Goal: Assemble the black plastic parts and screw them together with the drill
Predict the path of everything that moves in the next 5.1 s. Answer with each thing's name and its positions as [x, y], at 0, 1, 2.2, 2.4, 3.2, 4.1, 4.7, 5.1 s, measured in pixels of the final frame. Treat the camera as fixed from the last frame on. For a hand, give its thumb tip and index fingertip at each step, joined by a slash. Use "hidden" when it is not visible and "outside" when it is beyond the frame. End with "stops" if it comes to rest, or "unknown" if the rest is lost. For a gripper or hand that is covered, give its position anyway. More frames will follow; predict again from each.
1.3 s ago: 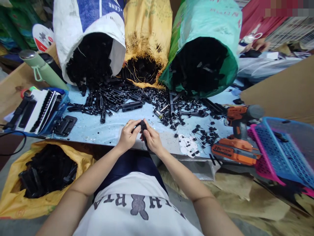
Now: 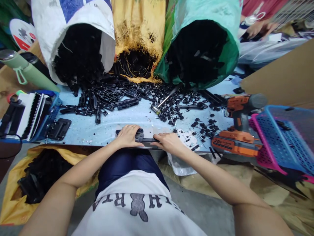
black ribbed plastic base: [136, 132] [133, 136] [133, 136] [133, 137] [131, 136] [141, 140] [138, 151] [150, 166]
black plastic strip: [149, 140] [152, 146] [152, 146] [152, 146] [143, 148] [153, 145] [150, 154] [161, 171]
left hand: [144, 146]/[141, 131] [160, 123]/[162, 121] [121, 128]/[123, 125] [116, 134]/[118, 130] [118, 134]/[122, 129] [140, 148]/[140, 134] [137, 148]/[131, 146] [142, 171]/[151, 151]
right hand: [152, 143]/[157, 140] [170, 136]/[171, 133] [156, 136]/[153, 133] [149, 138]/[146, 138] [146, 142]/[142, 137] [145, 146]/[143, 136] [151, 157]/[158, 149] unknown

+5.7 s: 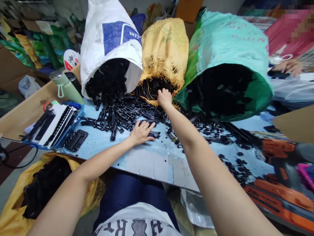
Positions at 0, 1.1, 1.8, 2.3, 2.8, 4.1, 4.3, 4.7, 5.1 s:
black ribbed plastic base: hidden [156, 156] [161, 158] [171, 160] [169, 165] [184, 161] [193, 164] stops
black plastic lever arm: hidden [144, 149] [155, 155] [163, 156] [160, 158] [115, 143] [152, 176] [166, 189] outside
left hand: [152, 136]/[152, 122] [147, 151]/[149, 140] [156, 158]/[161, 149] [163, 162]/[160, 150] [155, 167]/[158, 155] [115, 150]/[115, 146] [150, 184]/[146, 182] [162, 195]/[158, 192] [160, 181]/[161, 168]
right hand: [159, 95]/[159, 93] [159, 149]/[152, 140] [163, 159]/[160, 144] [167, 152]/[165, 139] [168, 153]/[166, 142] [176, 171]/[173, 153] [165, 168]/[163, 157] [181, 185]/[180, 171] outside

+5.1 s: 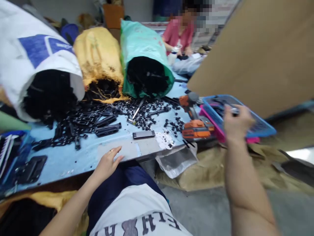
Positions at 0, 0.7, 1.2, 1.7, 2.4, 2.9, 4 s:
black ribbed plastic base: [144, 134] [135, 135] [126, 142] [124, 147] [126, 149] [128, 142] [123, 144]
black plastic lever arm: hidden [72, 146] [108, 139] [111, 138] [107, 147] [116, 143] hidden
left hand: [122, 156]/[123, 147] [75, 146]/[73, 144] [109, 138]/[109, 139] [113, 138]/[114, 141] [100, 136]/[105, 137] [119, 142]/[120, 134] [117, 147]/[121, 140]
right hand: [219, 110]/[222, 107] [135, 137]/[132, 132] [120, 135]/[121, 135] [116, 151]/[118, 140] [119, 142]/[118, 141] [124, 138]/[119, 132] [154, 109]/[166, 104]

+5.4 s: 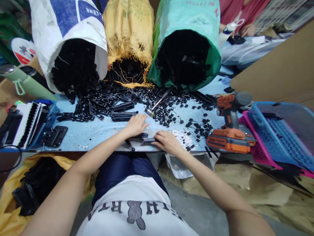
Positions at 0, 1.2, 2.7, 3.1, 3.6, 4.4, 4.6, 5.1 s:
black ribbed plastic base: [139, 136] [139, 136] [136, 135] [135, 136] [129, 137] [143, 139] [145, 138] [142, 141]
black plastic strip: [149, 140] [153, 143] [153, 143] [156, 144] [161, 142] [151, 143] [154, 142] [153, 146]
left hand: [148, 124]/[148, 117] [125, 122]/[130, 120] [123, 135]/[127, 132] [125, 136]/[127, 132] [130, 145]/[127, 146] [141, 145]/[140, 135] [146, 145]/[144, 135] [142, 140]/[136, 139]
right hand: [152, 143]/[154, 140] [152, 131]/[151, 129] [148, 124]/[146, 118] [147, 145]/[145, 135] [128, 144]/[125, 133] [149, 145]/[146, 134] [149, 145]/[146, 136] [152, 150]/[161, 144]

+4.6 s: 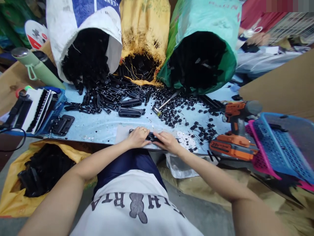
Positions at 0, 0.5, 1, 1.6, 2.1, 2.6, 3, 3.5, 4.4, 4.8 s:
black ribbed plastic base: [150, 136] [147, 139] [152, 161] [135, 110] [131, 109] stops
black plastic strip: [159, 141] [159, 144] [162, 165] hidden hidden hidden hidden hidden hidden hidden
black ribbed plastic base: hidden hidden hidden hidden [123, 70] [141, 117] [151, 136] [144, 133] [143, 139] [138, 136]
black plastic lever arm: hidden hidden hidden hidden hidden hidden [122, 116] [134, 131] hidden hidden
left hand: [151, 143]/[149, 133] [148, 137]/[141, 136] [142, 169]/[151, 145] [132, 120]/[134, 113] [114, 94]/[111, 89] [119, 83]/[119, 80] [125, 106]/[125, 111] [138, 130]/[140, 123] [142, 139]/[151, 133] [139, 135]/[145, 131]
right hand: [154, 143]/[151, 134] [158, 148]/[166, 144] [141, 136]/[136, 127] [131, 86]/[131, 84] [119, 75]/[124, 68] [138, 121]/[139, 114] [154, 140]/[155, 129] [145, 130]/[142, 120] [189, 101]/[194, 95] [207, 99]/[215, 97]

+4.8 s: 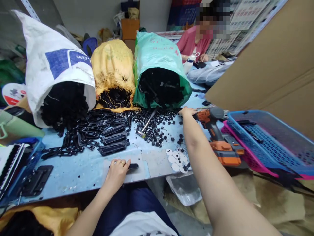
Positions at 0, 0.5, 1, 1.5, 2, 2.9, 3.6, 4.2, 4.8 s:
left hand: [127, 167]/[131, 161] [126, 167]/[131, 159] [126, 168]/[130, 160] [130, 168]/[133, 161] [138, 183]/[133, 163] [138, 178]/[132, 166] [149, 142]/[151, 142] [114, 167]/[112, 167] [115, 163]/[115, 162]
right hand: [181, 112]/[187, 108] [156, 127]/[152, 122] [160, 103]/[163, 100] [152, 170]/[149, 164] [147, 177]/[150, 170] [146, 173]/[149, 168] [159, 147]/[160, 144] [145, 166]/[144, 168] [140, 167]/[140, 168]

